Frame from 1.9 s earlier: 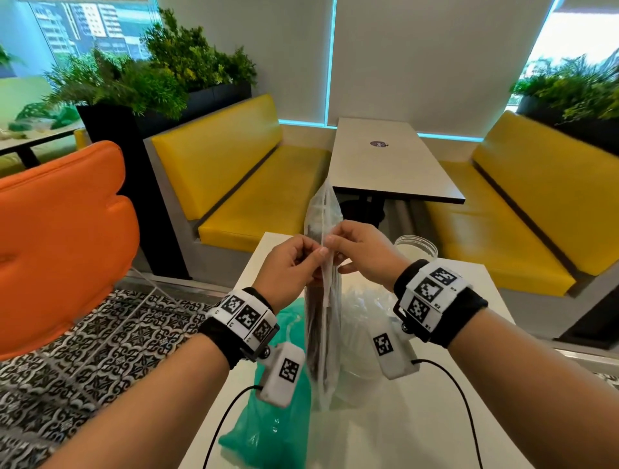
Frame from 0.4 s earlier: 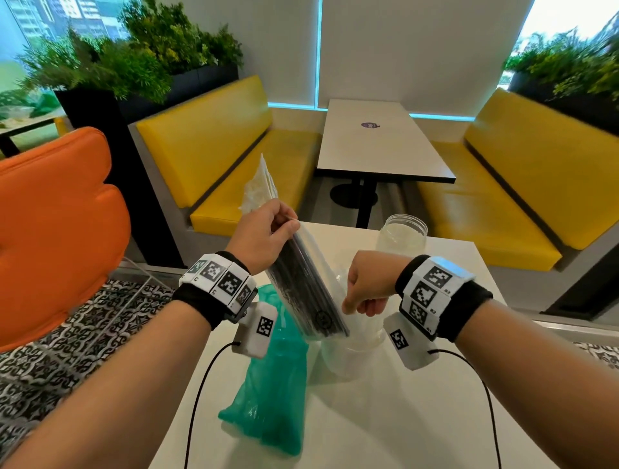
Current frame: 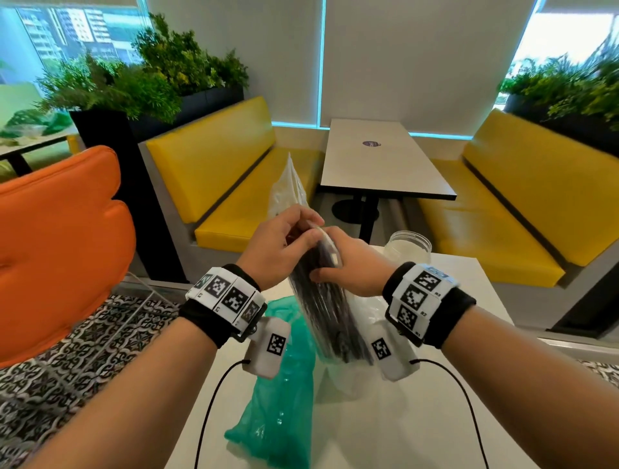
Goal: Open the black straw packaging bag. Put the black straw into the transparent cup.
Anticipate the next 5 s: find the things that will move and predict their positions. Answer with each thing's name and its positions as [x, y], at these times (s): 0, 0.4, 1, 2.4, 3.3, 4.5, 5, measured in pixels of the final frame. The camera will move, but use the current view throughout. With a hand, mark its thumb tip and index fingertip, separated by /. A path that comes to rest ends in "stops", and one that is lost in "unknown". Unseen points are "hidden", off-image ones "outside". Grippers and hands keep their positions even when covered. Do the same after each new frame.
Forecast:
clear plastic bag of black straws: [319, 280] [309, 257] [318, 274] [358, 278] [350, 343] [320, 333] [341, 365]
transparent cup: [407, 251] [407, 251] [407, 251] [418, 295] [429, 383] hidden hidden
bundle of black straws: hidden hidden hidden hidden hidden [359, 336] [367, 369]
left hand: [320, 232]/[324, 217] [294, 221]/[268, 209] [305, 231]/[306, 223] [373, 274]/[343, 247] [364, 340]/[342, 296] [329, 326]/[320, 292] [353, 342]/[344, 312]
right hand: [308, 276]/[316, 235] [309, 256]/[324, 224] [310, 265]/[321, 228] [420, 287]/[413, 278] [434, 376]/[428, 348] [345, 298]/[347, 288] [343, 328]/[343, 313]

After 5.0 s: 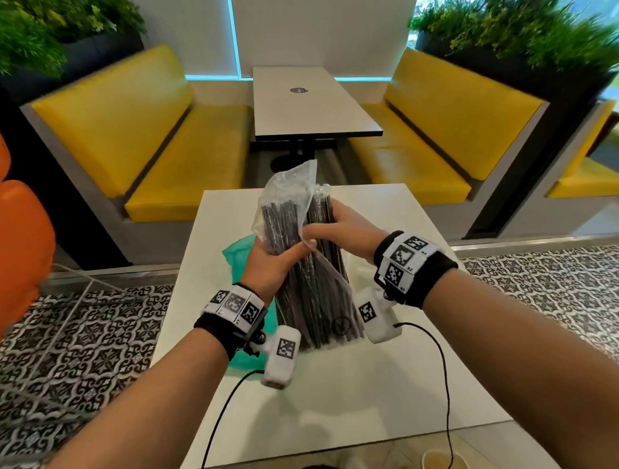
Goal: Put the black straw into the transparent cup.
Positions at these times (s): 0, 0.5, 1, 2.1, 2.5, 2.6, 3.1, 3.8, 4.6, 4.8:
clear plastic bag of black straws: [305, 266] [315, 246] [320, 246] [324, 244] [331, 247] [333, 250] [334, 251] [341, 238] [322, 244] [320, 241]
bundle of black straws: [326, 247] [375, 204] [427, 152] [393, 241] stops
bundle of black straws: hidden hidden hidden hidden hidden hidden [397, 236] [448, 192] [455, 150] [429, 186]
left hand: [311, 243]/[300, 224] [319, 229]/[302, 214] [328, 231]/[302, 215] [332, 229]/[311, 214] [346, 228]/[322, 207] [343, 229]/[326, 210] [341, 237]/[331, 217] [356, 231]/[335, 213] [330, 234]/[308, 215] [333, 229]/[304, 213]
right hand: [301, 232]/[299, 222] [346, 193]/[356, 186] [401, 122]/[414, 113] [353, 193]/[353, 188] [326, 218]/[323, 207] [323, 217]/[320, 209] [327, 217]/[321, 210] [389, 161]/[391, 153] [425, 114]/[429, 112] [397, 156]/[402, 152]

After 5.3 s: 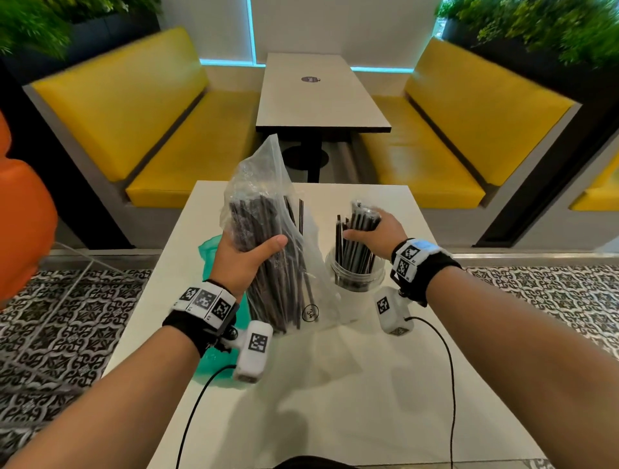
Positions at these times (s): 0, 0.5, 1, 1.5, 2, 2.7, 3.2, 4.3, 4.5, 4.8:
clear plastic bag of black straws: [274, 247] [276, 246] [276, 244] [283, 252] [282, 252] [284, 242] [290, 241] [272, 234] [268, 238] [274, 238]
bundle of black straws: [360, 247] [351, 247] [345, 260] stops
bundle of black straws: hidden hidden hidden hidden [306, 257] [326, 239] [356, 187] [313, 236] [315, 220] [358, 165]
left hand: [284, 238]/[261, 216] [286, 239]/[267, 219] [288, 238]/[272, 216] [292, 223]/[285, 208] [283, 226]/[286, 222] [291, 228]/[284, 213] [297, 223]/[287, 212] [274, 218]/[268, 210] stops
right hand: [342, 231]/[359, 216] [332, 247]/[351, 208] [318, 215]/[322, 212] [287, 227]/[292, 218] [284, 233]/[286, 228] [309, 209]/[317, 216] [343, 150]/[347, 155] [292, 211]/[296, 207] [298, 191]/[299, 195] [349, 126]/[349, 129]

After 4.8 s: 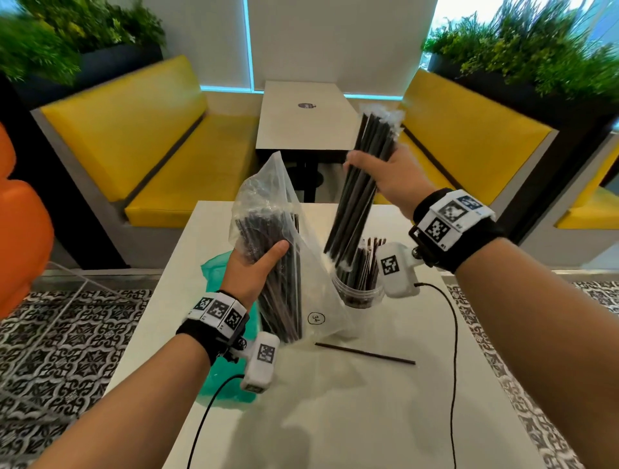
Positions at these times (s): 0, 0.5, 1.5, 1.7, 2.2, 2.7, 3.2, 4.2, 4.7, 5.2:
clear plastic bag of black straws: [280, 256] [285, 256] [288, 257] [293, 258] [288, 265] [286, 262] [290, 262] [289, 274] [270, 297] [266, 308]
bundle of black straws: [360, 189] [361, 239] [360, 257] hidden hidden hidden hidden hidden hidden hidden
single black straw: [366, 354] [366, 354] [366, 354] [366, 354] [366, 354] [366, 354] [366, 354] [366, 354] [375, 311] [385, 269]
bundle of black straws: hidden hidden hidden hidden [299, 259] [300, 267] [304, 268] [378, 220] [333, 332] [317, 335]
left hand: [283, 241]/[274, 229] [291, 242]/[282, 231] [294, 241]/[283, 234] [295, 239]/[292, 235] [283, 235]/[292, 242] [287, 232]/[286, 237] [287, 230]/[289, 237] [288, 257]/[289, 261] [264, 278]/[259, 277] [259, 290]/[259, 296]
right hand: [351, 153]/[350, 156] [348, 220]/[358, 216] [343, 231]/[363, 207] [304, 234]/[313, 232] [286, 244]/[293, 247] [288, 243]/[288, 248] [284, 247]/[287, 249] [359, 167]/[364, 182] [329, 343]/[334, 338] [321, 345]/[322, 339]

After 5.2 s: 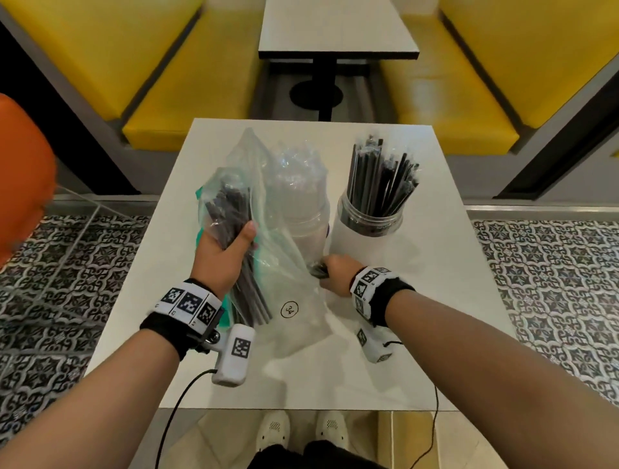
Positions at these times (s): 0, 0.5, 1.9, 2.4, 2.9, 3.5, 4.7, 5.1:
clear plastic bag of black straws: [259, 242] [271, 191] [288, 194] [285, 186] [294, 181] [292, 186] [270, 190] [289, 202]
single black straw: [391, 206] [404, 136] hidden hidden hidden hidden hidden hidden
bundle of black straws: [319, 270] [414, 128] [383, 183] [386, 186] [376, 191] [376, 191] hidden hidden
bundle of black straws: hidden hidden hidden hidden hidden hidden [281, 203] [294, 202]
left hand: [251, 222]/[252, 229] [270, 174]/[270, 180] [289, 172]/[288, 181] [287, 166]/[287, 173] [297, 160]/[297, 168] [294, 168]/[294, 173] [294, 190]/[266, 148] [311, 194]/[298, 157]
right hand: [323, 280]/[324, 274] [397, 73]/[395, 58] [372, 169]/[402, 152] [373, 138]/[416, 98] [370, 155]/[400, 126] [356, 159]/[361, 133] [267, 159]/[267, 145] [270, 157]/[276, 141]

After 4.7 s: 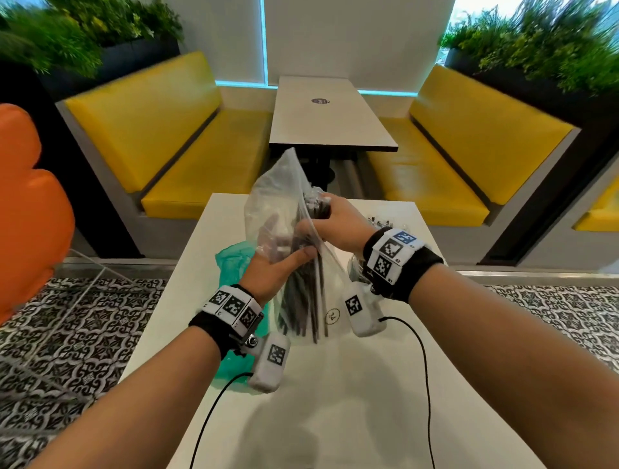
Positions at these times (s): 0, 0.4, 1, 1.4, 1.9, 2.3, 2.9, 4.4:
clear plastic bag of black straws: [295, 251] [309, 261] [325, 252] [323, 253] [326, 257] [337, 254] [342, 250] [317, 253]
bundle of black straws: [305, 261] [313, 261] [331, 241] [334, 234] [334, 234] [350, 226] [367, 221] [441, 207]
left hand: [315, 251]/[292, 219] [328, 255]/[317, 226] [346, 254]/[332, 229] [362, 267]/[339, 229] [349, 266]/[338, 229] [359, 254]/[347, 226] [359, 242]/[352, 231] [325, 245]/[324, 242]
right hand: [295, 228]/[295, 218] [297, 226]/[299, 214] [319, 208]/[320, 204] [325, 198]/[331, 194] [314, 220]/[324, 216] [337, 210]/[341, 212] [360, 192]/[366, 195] [436, 179]/[440, 180]

